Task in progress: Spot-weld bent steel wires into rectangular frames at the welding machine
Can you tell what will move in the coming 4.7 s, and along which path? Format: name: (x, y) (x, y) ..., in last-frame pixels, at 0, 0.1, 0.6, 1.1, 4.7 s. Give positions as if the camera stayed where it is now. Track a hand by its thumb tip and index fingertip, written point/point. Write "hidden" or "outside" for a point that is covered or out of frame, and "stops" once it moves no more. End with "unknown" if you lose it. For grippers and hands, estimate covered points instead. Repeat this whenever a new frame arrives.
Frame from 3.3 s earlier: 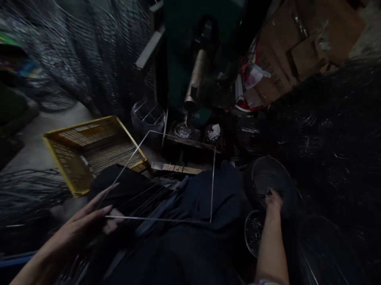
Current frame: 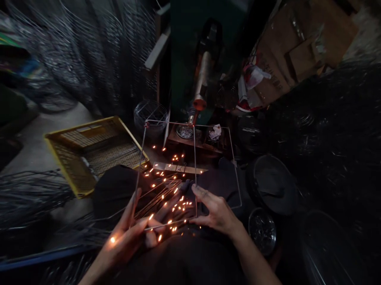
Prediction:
rectangular steel wire frame: (190, 170) (189, 163) (188, 107) (185, 100) hidden
straight steel wire rod: (195, 170) (195, 161) (190, 106) (188, 99) hidden
right hand: (191, 222)/(192, 185) (191, 209)/(193, 177) (197, 137)/(199, 117) (196, 129)/(192, 117) (262, 225)/(259, 225)

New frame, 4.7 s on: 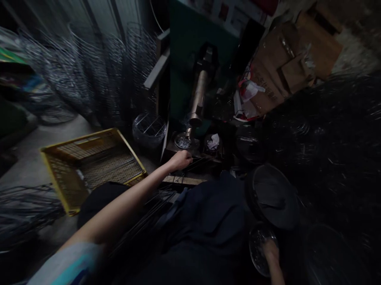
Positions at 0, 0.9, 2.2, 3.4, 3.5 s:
rectangular steel wire frame: hidden (187, 163) (189, 151) (193, 144) (191, 143)
small metal clip: hidden (188, 157) (191, 147) (196, 140) (196, 140)
left hand: (191, 159)/(190, 164) (170, 174)/(172, 176) (173, 164)/(176, 166) (177, 151)/(179, 156) (177, 151)/(179, 155)
right hand: (265, 241)/(261, 241) (187, 155)/(186, 162) (192, 146)/(191, 154) (195, 138)/(196, 146) (195, 138)/(196, 145)

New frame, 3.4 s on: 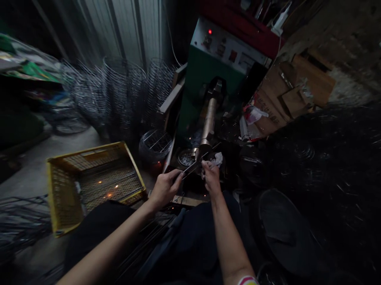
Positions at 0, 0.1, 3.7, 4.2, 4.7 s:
right hand: (202, 160)/(202, 167) (202, 160)/(202, 166) (262, 218)/(263, 223) unknown

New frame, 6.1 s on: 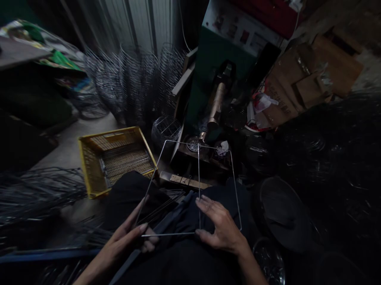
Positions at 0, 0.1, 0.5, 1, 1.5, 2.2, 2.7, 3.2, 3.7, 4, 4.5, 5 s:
straight steel wire rod: (199, 186) (200, 186) (201, 186) (211, 183) (196, 189) (208, 191) (210, 186) (205, 188) (202, 190) (201, 189) stops
left hand: (150, 222)/(144, 201) (150, 222)/(145, 202) (153, 221)/(146, 201) (153, 220)/(147, 200) (158, 223)/(152, 202) (158, 223)/(151, 202) (158, 222)/(152, 202) (154, 225)/(149, 203) (152, 233)/(146, 206) (150, 233)/(144, 206) (151, 230)/(147, 203) (153, 229)/(147, 202)
right hand: (198, 235)/(195, 202) (198, 235)/(195, 202) (199, 233)/(196, 202) (204, 222)/(204, 196) (202, 233)/(200, 203) (212, 227)/(208, 201) (204, 226)/(204, 199) (200, 238)/(201, 206) (197, 246)/(196, 212) (196, 246)/(195, 212) (197, 245)/(195, 211) (198, 240)/(197, 209)

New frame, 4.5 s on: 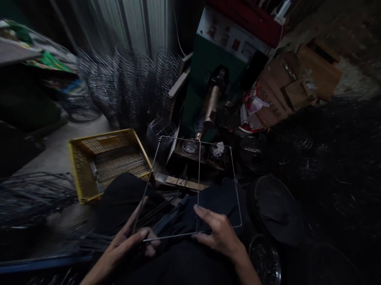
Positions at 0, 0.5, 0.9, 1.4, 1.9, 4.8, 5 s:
rectangular steel wire frame: (192, 187) (192, 183) (196, 142) (196, 121) (195, 120) hidden hidden
straight steel wire rod: (198, 186) (198, 184) (201, 142) (199, 121) (198, 120) hidden hidden
left hand: (149, 226)/(144, 202) (151, 225)/(144, 201) (166, 169)/(161, 150) (170, 140)/(165, 128) (170, 137)/(165, 126) unknown
right hand: (195, 240)/(193, 207) (196, 235)/(194, 204) (199, 175)/(203, 156) (205, 144)/(206, 133) (205, 142)/(206, 133) (255, 253)/(255, 252) (254, 252)/(254, 248)

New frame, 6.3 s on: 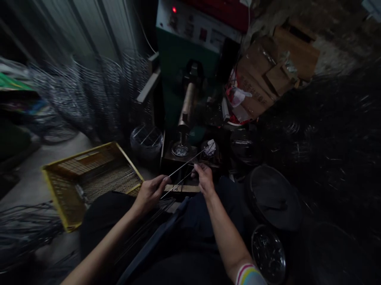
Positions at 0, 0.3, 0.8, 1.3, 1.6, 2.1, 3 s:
rectangular steel wire frame: (182, 178) (179, 169) (176, 162) (177, 160) (177, 159) (180, 156) (179, 151)
small metal clip: (194, 167) (183, 161) (181, 153) (181, 149) (180, 149) (184, 149) hidden
left hand: (169, 179)/(168, 186) (161, 176)/(161, 183) (157, 172)/(159, 179) (158, 170)/(159, 178) (158, 167)/(160, 174) (161, 165)/(162, 173) (166, 156)/(168, 162)
right hand: (194, 163)/(195, 167) (183, 158)/(186, 162) (179, 153)/(184, 157) (179, 151)/(183, 155) (180, 150)/(184, 153) (183, 149)/(186, 152) (187, 162)/(189, 167)

